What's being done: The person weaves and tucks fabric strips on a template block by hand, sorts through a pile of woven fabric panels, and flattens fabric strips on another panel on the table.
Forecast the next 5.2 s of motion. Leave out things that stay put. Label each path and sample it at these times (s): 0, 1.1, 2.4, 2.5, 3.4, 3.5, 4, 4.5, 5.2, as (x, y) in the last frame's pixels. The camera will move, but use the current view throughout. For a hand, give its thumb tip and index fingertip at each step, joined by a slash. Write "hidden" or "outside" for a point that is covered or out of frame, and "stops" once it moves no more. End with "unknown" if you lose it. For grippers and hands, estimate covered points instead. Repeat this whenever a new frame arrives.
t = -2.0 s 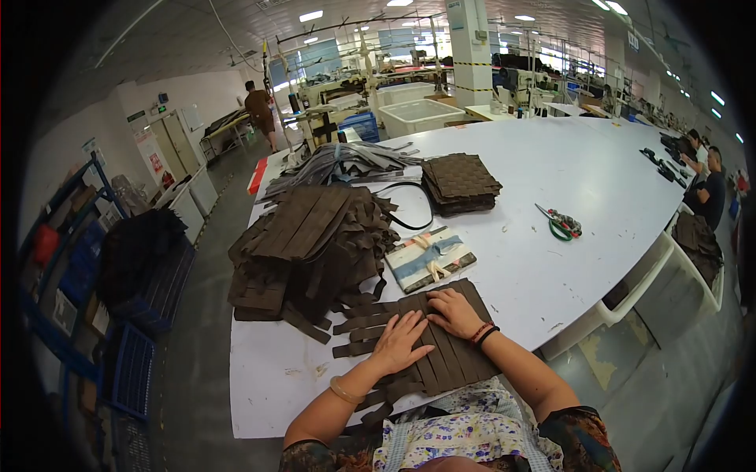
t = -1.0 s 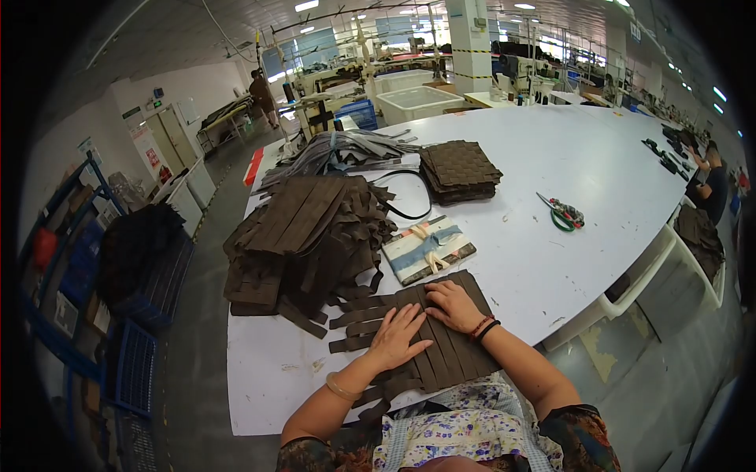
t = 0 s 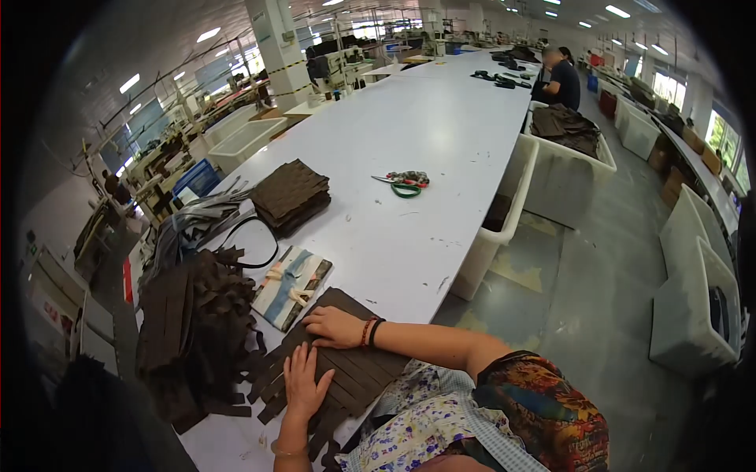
right hand: (316, 345)/(310, 331) (318, 346)/(310, 335) (600, 398)/(533, 388) (648, 463)/(595, 466) (664, 428)/(637, 447) (649, 427)/(622, 444) (624, 413)/(590, 437) (563, 433)/(530, 451) (355, 400)/(342, 359)

